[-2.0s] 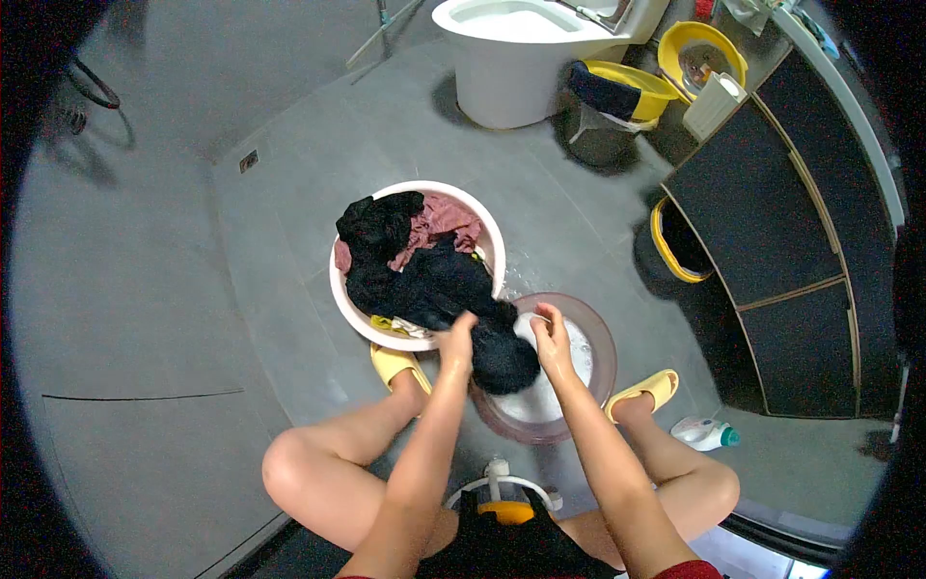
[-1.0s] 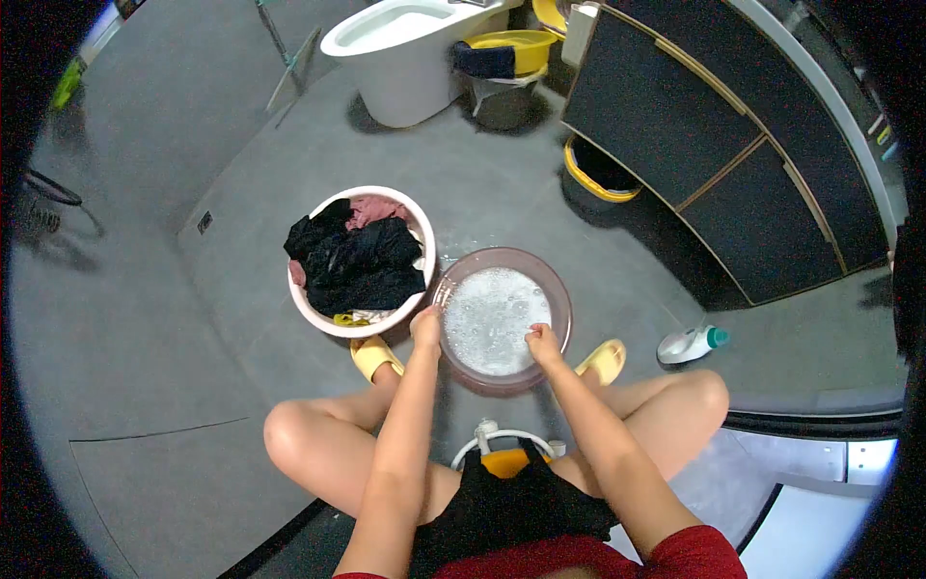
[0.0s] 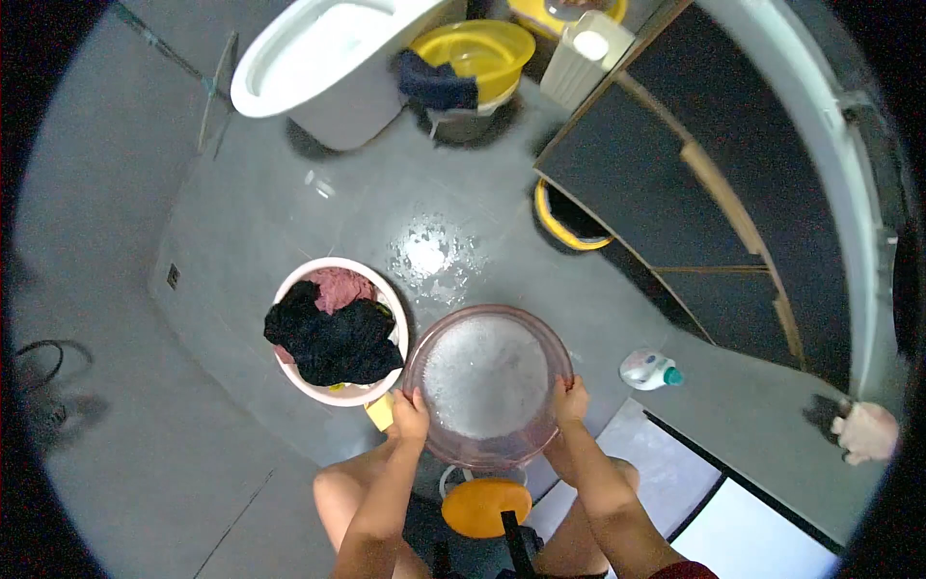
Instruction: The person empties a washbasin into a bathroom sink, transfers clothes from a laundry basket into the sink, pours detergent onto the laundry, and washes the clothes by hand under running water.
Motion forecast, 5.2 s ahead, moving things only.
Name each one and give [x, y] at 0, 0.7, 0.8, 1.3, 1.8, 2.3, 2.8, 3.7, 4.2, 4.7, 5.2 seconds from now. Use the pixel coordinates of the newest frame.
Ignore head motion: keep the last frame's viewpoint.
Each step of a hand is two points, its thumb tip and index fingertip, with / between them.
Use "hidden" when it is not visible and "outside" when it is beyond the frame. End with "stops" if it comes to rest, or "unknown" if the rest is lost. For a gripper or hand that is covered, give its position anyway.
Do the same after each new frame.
translucent mauve washbasin: [489, 385] [828, 519] hidden hidden hidden [894, 228] hidden [859, 158] [846, 159] [854, 177] [865, 149]
left hand: [418, 390]/[407, 391] [608, 537]/[536, 560] [848, 470]/[765, 549] unknown
right hand: [559, 378]/[568, 382] [792, 412]/[788, 398] [825, 398]/[820, 384] [895, 320]/[887, 315] [888, 268]/[888, 275] unknown

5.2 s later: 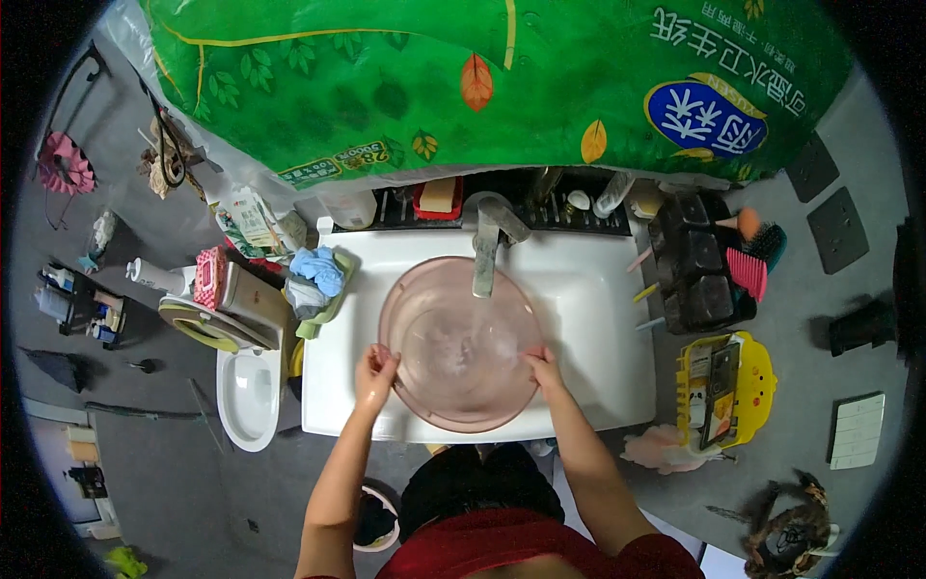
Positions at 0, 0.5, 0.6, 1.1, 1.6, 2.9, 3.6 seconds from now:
translucent mauve washbasin: [462, 345] [503, 339] [503, 335] [433, 373] [437, 360] [487, 339] [487, 339]
left hand: [397, 357]/[389, 356] [429, 366]/[425, 361] [430, 359]/[425, 353] [359, 313]/[387, 324] [356, 319]/[371, 303] [365, 523]/[363, 516] [382, 566]/[384, 565]
right hand: [529, 356]/[534, 346] [574, 355]/[585, 334] [572, 352]/[583, 334] [491, 384]/[480, 383] [497, 383]/[489, 378] [402, 466]/[388, 449] [383, 490]/[381, 487]

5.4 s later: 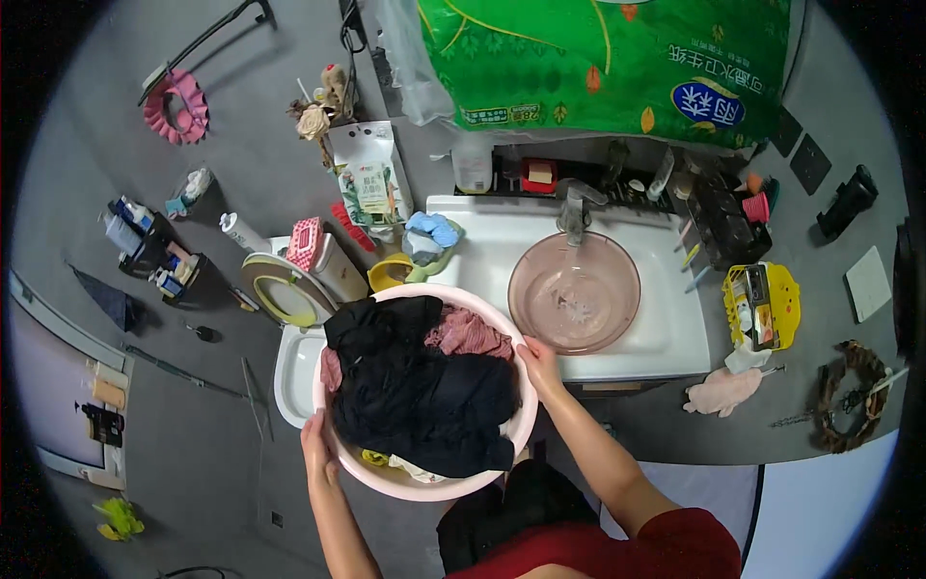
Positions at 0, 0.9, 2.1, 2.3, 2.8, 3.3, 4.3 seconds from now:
translucent mauve washbasin: [574, 292] [577, 293] [640, 292] stops
large light pink basin: [425, 391] [455, 360] [482, 326] [484, 318] [479, 327] [474, 338] [470, 343]
black garment: [427, 402] [463, 355] [493, 325] [499, 316] [494, 328] [488, 340] [484, 347]
small dark garment: [475, 388] [509, 336] [538, 243] stops
dusty pink garment: [467, 334] [491, 293] [500, 277] [508, 259] [502, 264] [494, 272] [490, 276]
white garment: [420, 470] [481, 419] [517, 374] [525, 362] [526, 370] [523, 379] [521, 387]
yellow garment: [376, 457] [427, 419] [472, 379] [485, 370] [485, 378] [483, 389] [479, 399]
left hand: [315, 413]/[326, 412] [371, 378]/[361, 363] [402, 357]/[392, 341] [420, 355]/[408, 337] [424, 365]/[407, 349] [422, 381]/[405, 365] [417, 391]/[397, 374]
right hand: [515, 346]/[514, 338] [608, 319]/[622, 313] [546, 306]/[535, 311] [566, 300]/[562, 302] [581, 233]/[590, 222] [519, 346]/[515, 345] [558, 306]/[565, 295]

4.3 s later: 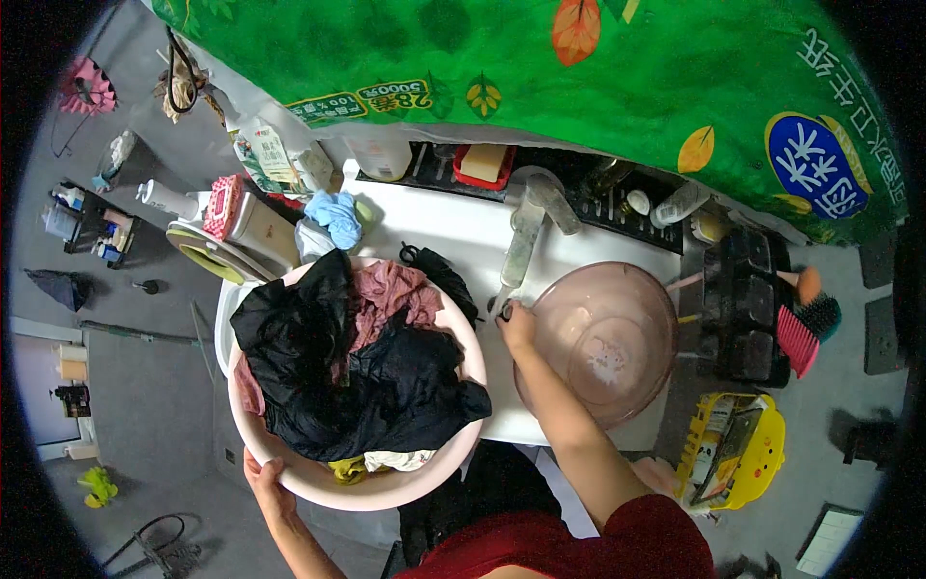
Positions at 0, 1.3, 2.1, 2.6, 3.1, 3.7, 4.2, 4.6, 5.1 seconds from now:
large light pink basin: [357, 384] [354, 383] [373, 372] [353, 382] [390, 368] [411, 389] [407, 361] [413, 344] [383, 323]
black garment: [372, 394] [367, 389] [386, 381] [368, 389] [407, 358] [493, 351] [516, 423] stops
dusty pink garment: [394, 298] [397, 299] [421, 290] [400, 296] [416, 276] [395, 291] [487, 316] [523, 327] [523, 327]
white garment: [398, 460] [399, 456] [410, 452] [400, 455] [456, 387] [478, 394] [483, 369] [487, 350] [493, 324]
yellow garment: [347, 469] [350, 464] [358, 456] [350, 463] hidden hidden hidden hidden [486, 380]
left hand: [277, 462]/[264, 433] [283, 443]/[272, 411] [280, 447]/[268, 417] [277, 450]/[265, 419] [354, 420]/[333, 407] [443, 411]/[416, 417] [470, 376]/[446, 376] [486, 368]/[470, 360] [490, 373]/[472, 352]
right hand: [500, 315]/[512, 302] [522, 313]/[524, 300] [504, 317]/[507, 308] [500, 320]/[501, 314] [500, 355]/[488, 351] [485, 388]/[475, 369] [470, 409]/[459, 367] [448, 418]/[449, 365] [417, 420]/[432, 368]

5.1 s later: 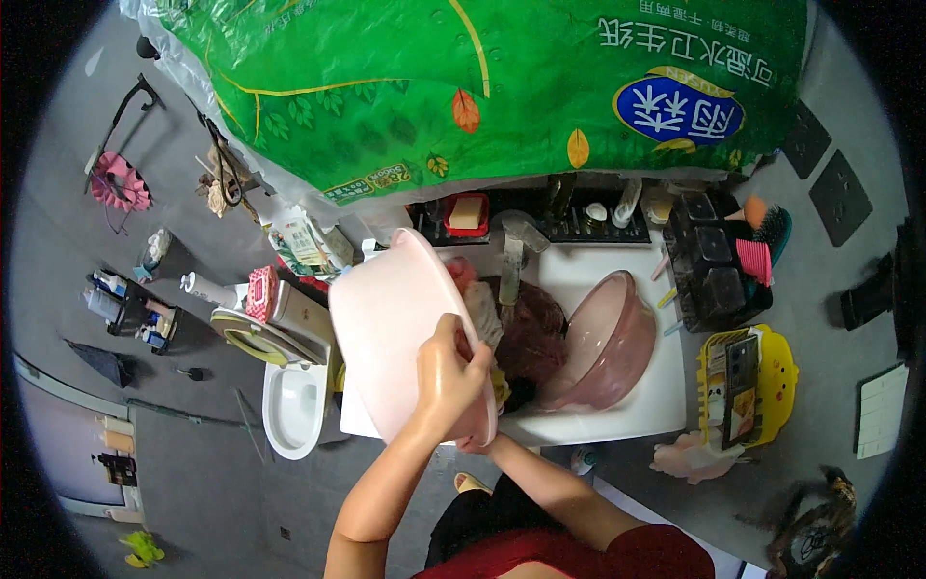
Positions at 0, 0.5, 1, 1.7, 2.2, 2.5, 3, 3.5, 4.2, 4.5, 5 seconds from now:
translucent mauve washbasin: [600, 345] [600, 345] [600, 345] [600, 345] [600, 345] [600, 345] [600, 345] [600, 345] [600, 345] [612, 332] [600, 322]
large light pink basin: [409, 337] [364, 370] [341, 420] [324, 458] [351, 450] [361, 445] [447, 409] [475, 379] [471, 382] [455, 393] [449, 393]
white garment: [483, 311] [483, 311] [483, 311] [442, 343] [430, 339] [419, 346] stops
yellow garment: [499, 385] [499, 385] [499, 385] [503, 363] [475, 368] hidden hidden hidden hidden hidden hidden
left hand: [488, 346]/[472, 333] [332, 425]/[319, 417] [292, 482]/[283, 465] [275, 521]/[263, 498] [276, 525]/[265, 499] [281, 519]/[268, 490] [326, 395]/[334, 384] [350, 325]/[368, 320] [352, 343]/[363, 338] [343, 377]/[351, 360] [347, 393]/[350, 373]
right hand: [452, 425]/[458, 380] [451, 405]/[438, 405] [438, 429]/[441, 411] [450, 359]/[467, 329] [447, 376]/[448, 367] [473, 378]/[456, 375] [579, 389]/[545, 383] [599, 377]/[609, 350] [600, 374]/[603, 346] [602, 374]/[612, 366] [611, 373]/[616, 369]

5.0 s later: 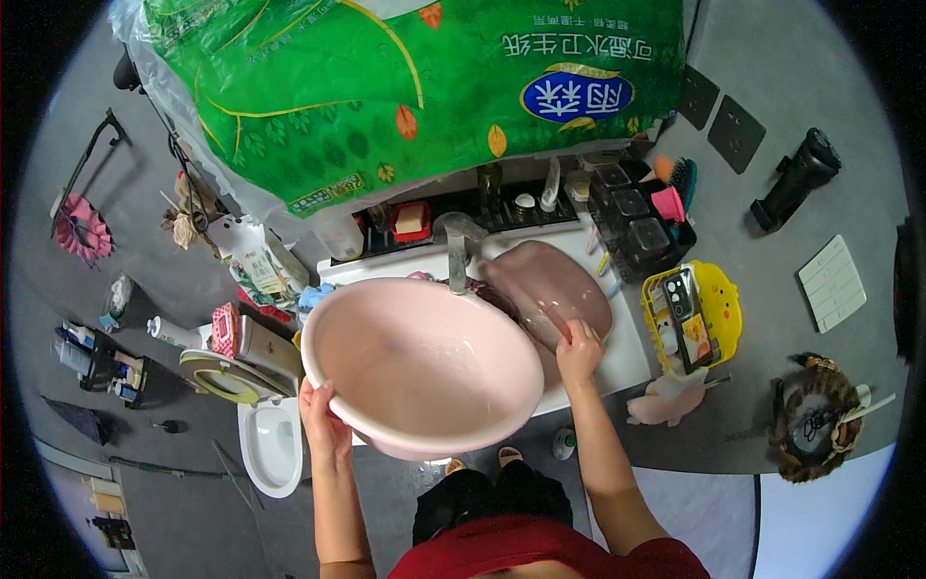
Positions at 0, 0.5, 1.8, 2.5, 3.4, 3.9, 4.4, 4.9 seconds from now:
translucent mauve washbasin: [547, 294] [557, 303] hidden [522, 258] [522, 258] [522, 258] [522, 258] hidden
large light pink basin: [422, 368] [430, 369] [523, 340] [542, 341] [508, 331] [502, 342] [508, 373] [543, 328]
left hand: [330, 382]/[330, 364] [339, 381]/[337, 365] [440, 380]/[445, 384] [478, 339]/[486, 348] [435, 358]/[439, 339] [418, 336]/[423, 324] [438, 347]/[444, 327] [467, 354]/[472, 353]
right hand: [566, 334]/[569, 330] [589, 344]/[590, 339] [599, 367]/[612, 332] [524, 399]/[547, 371] [569, 392]/[583, 375] [573, 379]/[583, 361] [594, 386]/[592, 380] [537, 400]/[543, 405]

